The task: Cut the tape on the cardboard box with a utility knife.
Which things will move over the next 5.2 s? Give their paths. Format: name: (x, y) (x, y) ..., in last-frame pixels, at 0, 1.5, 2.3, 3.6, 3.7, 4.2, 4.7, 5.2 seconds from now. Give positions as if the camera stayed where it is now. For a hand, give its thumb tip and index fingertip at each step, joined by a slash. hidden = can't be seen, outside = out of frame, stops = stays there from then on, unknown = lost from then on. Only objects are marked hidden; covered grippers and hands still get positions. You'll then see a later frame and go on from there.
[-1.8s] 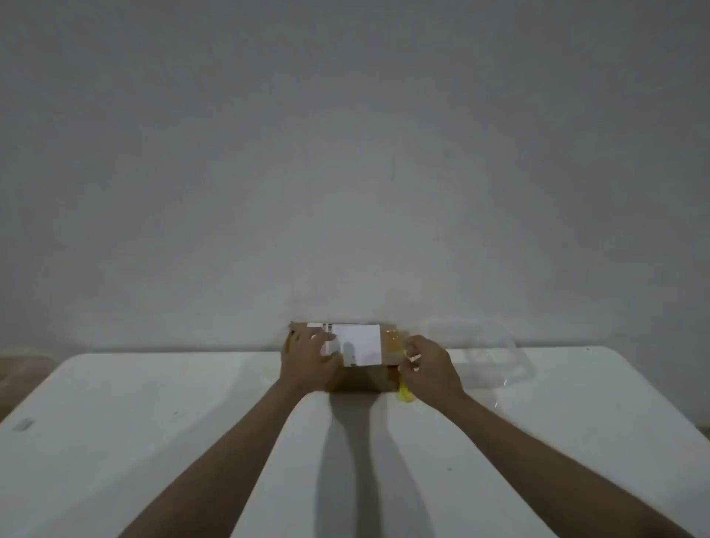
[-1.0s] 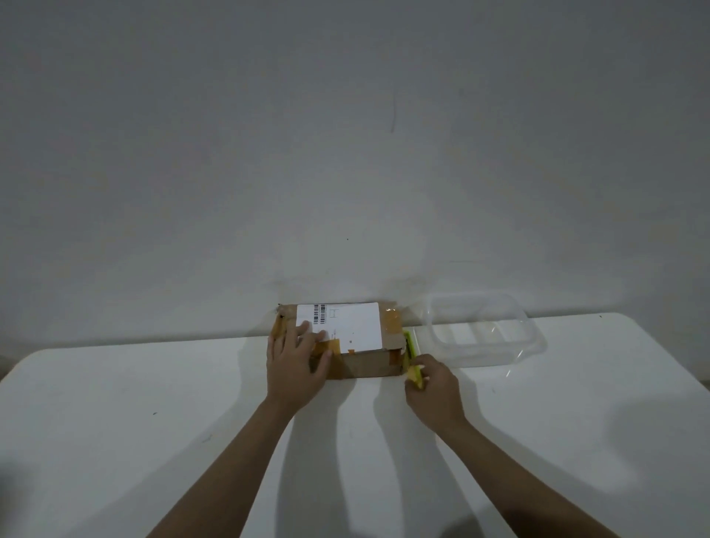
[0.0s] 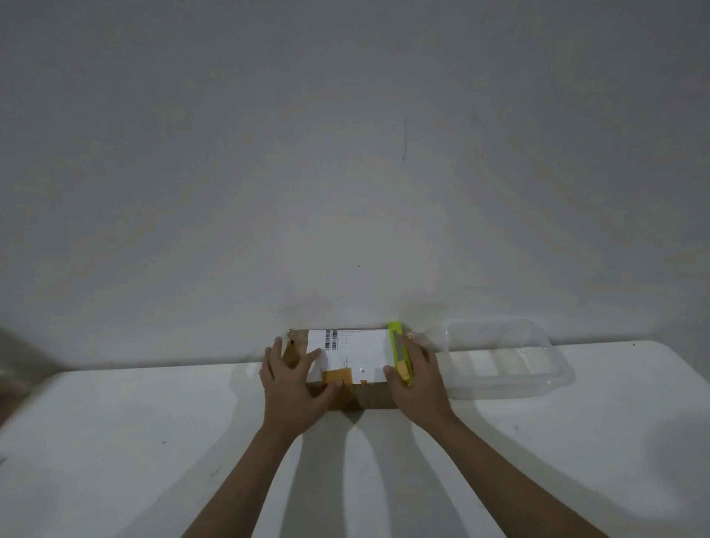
brown cardboard box with white label: (349, 366) (360, 469) (360, 470) (359, 470) (359, 470) (359, 466) stops
yellow-green utility knife: (401, 354) (484, 461) (494, 462) (489, 453) (489, 456) (493, 460) (496, 481) (502, 508)
left hand: (338, 382)/(320, 355) (408, 499)/(371, 415) (419, 476)/(397, 412) (417, 473)/(397, 412) stops
right hand: (388, 368)/(400, 333) (487, 482)/(481, 430) (492, 464)/(487, 438) (490, 460)/(480, 443) (490, 464)/(481, 447) (493, 470)/(484, 456) (500, 488)/(489, 473) (515, 514)/(501, 497)

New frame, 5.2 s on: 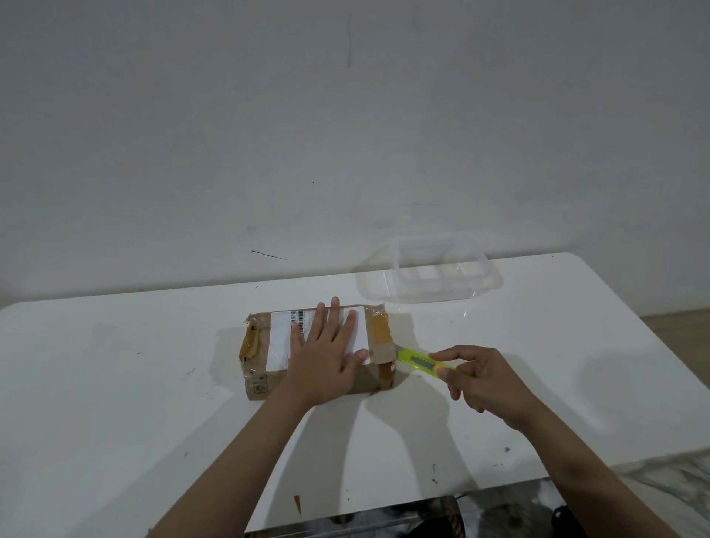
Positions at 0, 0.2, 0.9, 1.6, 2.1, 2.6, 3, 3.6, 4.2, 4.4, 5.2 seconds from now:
brown cardboard box with white label: (318, 351) (319, 352) (319, 355) (340, 319) (337, 331) stops
yellow-green utility knife: (430, 365) (445, 358) (425, 369) (429, 376) (419, 352) (403, 343) (400, 346) (396, 352) (399, 364) (402, 369) (401, 378)
left hand: (365, 346)/(352, 307) (366, 341)/(349, 306) (304, 376)/(329, 332) (324, 345)/(323, 302) (354, 374)/(328, 324) (355, 372)/(328, 324) (362, 375)/(327, 325) (359, 374)/(327, 325) stops
right hand: (439, 367)/(430, 357) (453, 362)/(447, 350) (426, 372)/(422, 350) (432, 381)/(427, 360) (418, 360)/(415, 343) (405, 344)/(398, 331) (402, 347)/(395, 334) (399, 352)/(392, 341) (402, 364)/(395, 354) (405, 368)/(398, 358) (404, 377)/(397, 367)

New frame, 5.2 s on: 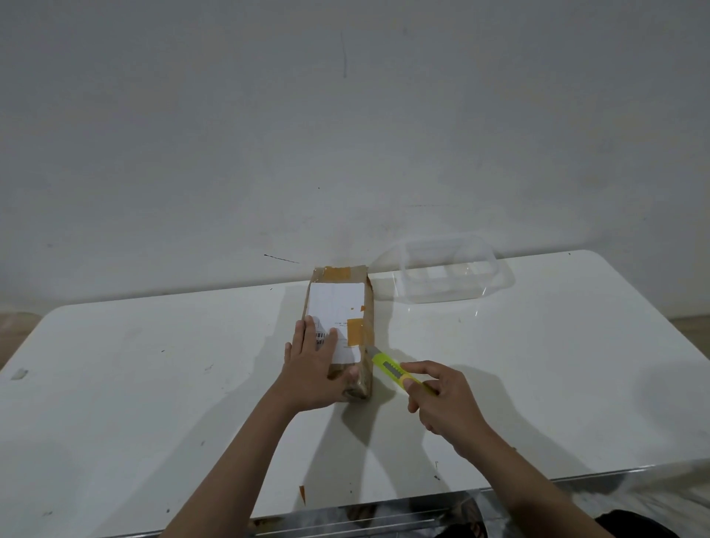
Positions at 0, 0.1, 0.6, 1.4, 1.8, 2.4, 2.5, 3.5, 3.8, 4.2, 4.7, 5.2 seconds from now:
yellow-green utility knife: (402, 375) (405, 378) (423, 367) (436, 357) (440, 338) (428, 322) (424, 320) (406, 310) (413, 317) (417, 322) (421, 326) (436, 340)
left hand: (358, 367)/(333, 324) (355, 365)/(333, 323) (326, 378)/(340, 334) (368, 356)/(364, 333) (373, 350)/(360, 333) (378, 348)/(362, 334) (378, 348)/(362, 333) (381, 342)/(361, 334) (381, 342)/(361, 337) (383, 344)/(362, 340) (384, 341)/(364, 324) (385, 342)/(366, 322)
right hand: (404, 374)/(398, 364) (408, 377)/(401, 366) (429, 371)/(423, 358) (441, 362)/(438, 348) (444, 344)/(439, 329) (432, 326)/(425, 307) (429, 322)/(420, 305) (424, 323)/(413, 316) (425, 326)/(416, 315) (429, 332)/(421, 322) (434, 337)/(423, 328) (444, 340)/(435, 327)

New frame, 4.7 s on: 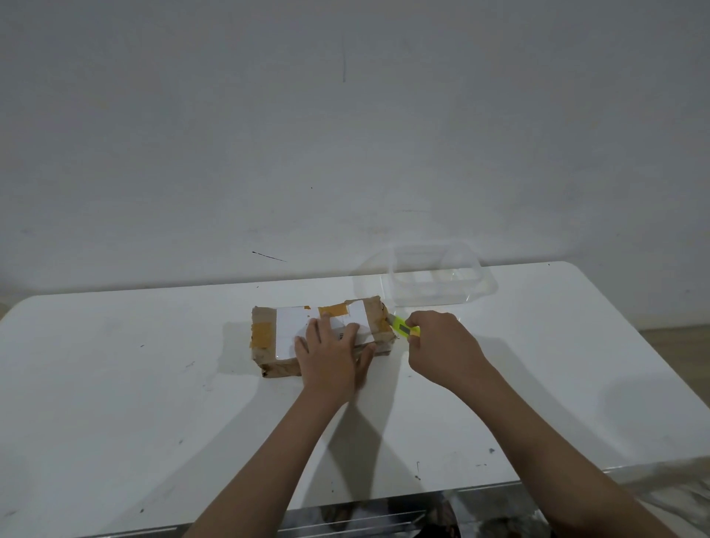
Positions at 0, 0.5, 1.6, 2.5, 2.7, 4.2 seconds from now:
brown cardboard box with white label: (322, 336) (322, 336) (322, 336) (323, 336) (323, 335) (277, 330)
yellow-green utility knife: (408, 328) (422, 342) (427, 337) (417, 335) (419, 339) (386, 325)
left hand: (370, 342)/(351, 325) (372, 343)/(354, 323) (374, 343)/(353, 325) (373, 344)/(353, 320) (372, 344)/(353, 321) (338, 328)/(287, 311)
right hand: (420, 339)/(410, 330) (430, 343)/(421, 330) (434, 339)/(424, 327) (423, 337)/(413, 326) (427, 341)/(417, 328) (394, 333)/(379, 302)

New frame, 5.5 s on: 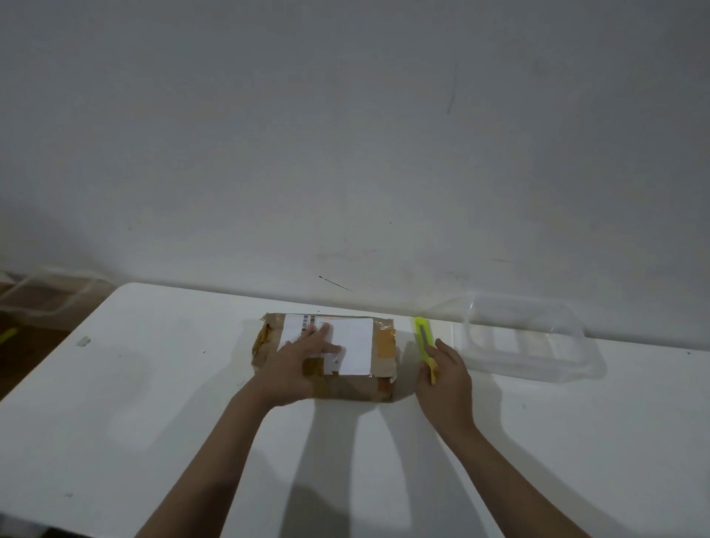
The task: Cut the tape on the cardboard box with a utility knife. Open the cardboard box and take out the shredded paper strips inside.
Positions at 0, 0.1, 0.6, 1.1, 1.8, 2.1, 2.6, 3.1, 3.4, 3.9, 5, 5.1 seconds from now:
brown cardboard box with white label: (326, 355) (323, 359) (306, 369) (294, 386) (304, 360) (306, 367) (304, 367) (307, 368) stops
left hand: (334, 382)/(341, 333) (319, 365)/(320, 327) (294, 369)/(269, 337) (285, 341)/(251, 319) (291, 320)/(279, 284) (289, 323)/(286, 304) (290, 319)/(300, 318) (284, 322)/(295, 325) (291, 321)/(297, 313) (314, 344)/(309, 324) (321, 363)/(316, 346) (320, 365)/(316, 347)
right hand: (426, 366)/(426, 347) (415, 362)/(415, 346) (372, 371)/(379, 348) (381, 327)/(381, 327) (371, 334)/(382, 302) (371, 338)/(379, 314) (370, 329)/(365, 315) (376, 329)/(364, 315) (372, 328)/(363, 316) (331, 367)/(344, 337) (319, 371)/(332, 348) (319, 370)/(332, 351)

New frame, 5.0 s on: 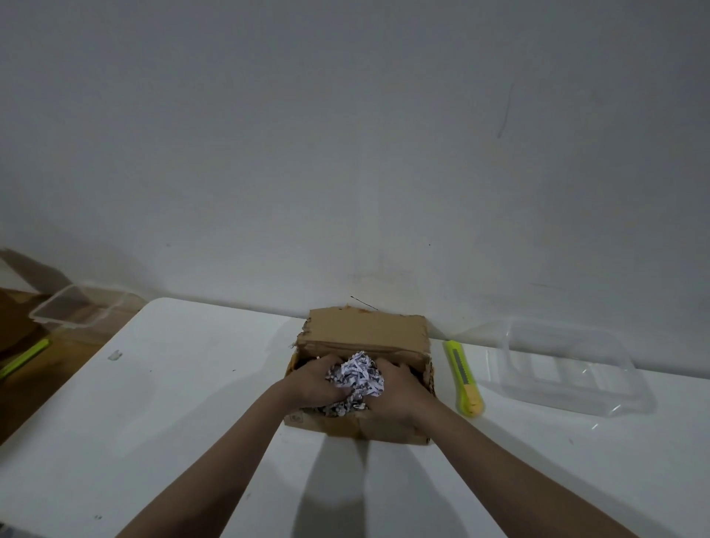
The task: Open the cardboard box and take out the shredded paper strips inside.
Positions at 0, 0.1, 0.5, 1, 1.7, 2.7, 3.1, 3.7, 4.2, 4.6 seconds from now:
bunch of shredded paper strips: (355, 383) (355, 382) (355, 385) (360, 393) (366, 403) (367, 408) (376, 404) (371, 405) (368, 411) (369, 420)
left hand: (355, 387)/(347, 369) (354, 389)/(348, 369) (353, 384)/(351, 359) (359, 396)/(343, 363) (365, 386)/(347, 372) (361, 382)/(361, 394) (366, 395)/(366, 360) (362, 388)/(360, 376) (371, 406)/(358, 384) (372, 414)/(358, 386)
right hand: (353, 395)/(365, 371) (354, 394)/(365, 375) (357, 406)/(370, 375) (365, 396)/(381, 371) (369, 401)/(370, 384) (384, 391)/(393, 407) (386, 381)/(382, 361) (382, 392)/(386, 386) (369, 412)/(368, 385) (369, 419)/(367, 391)

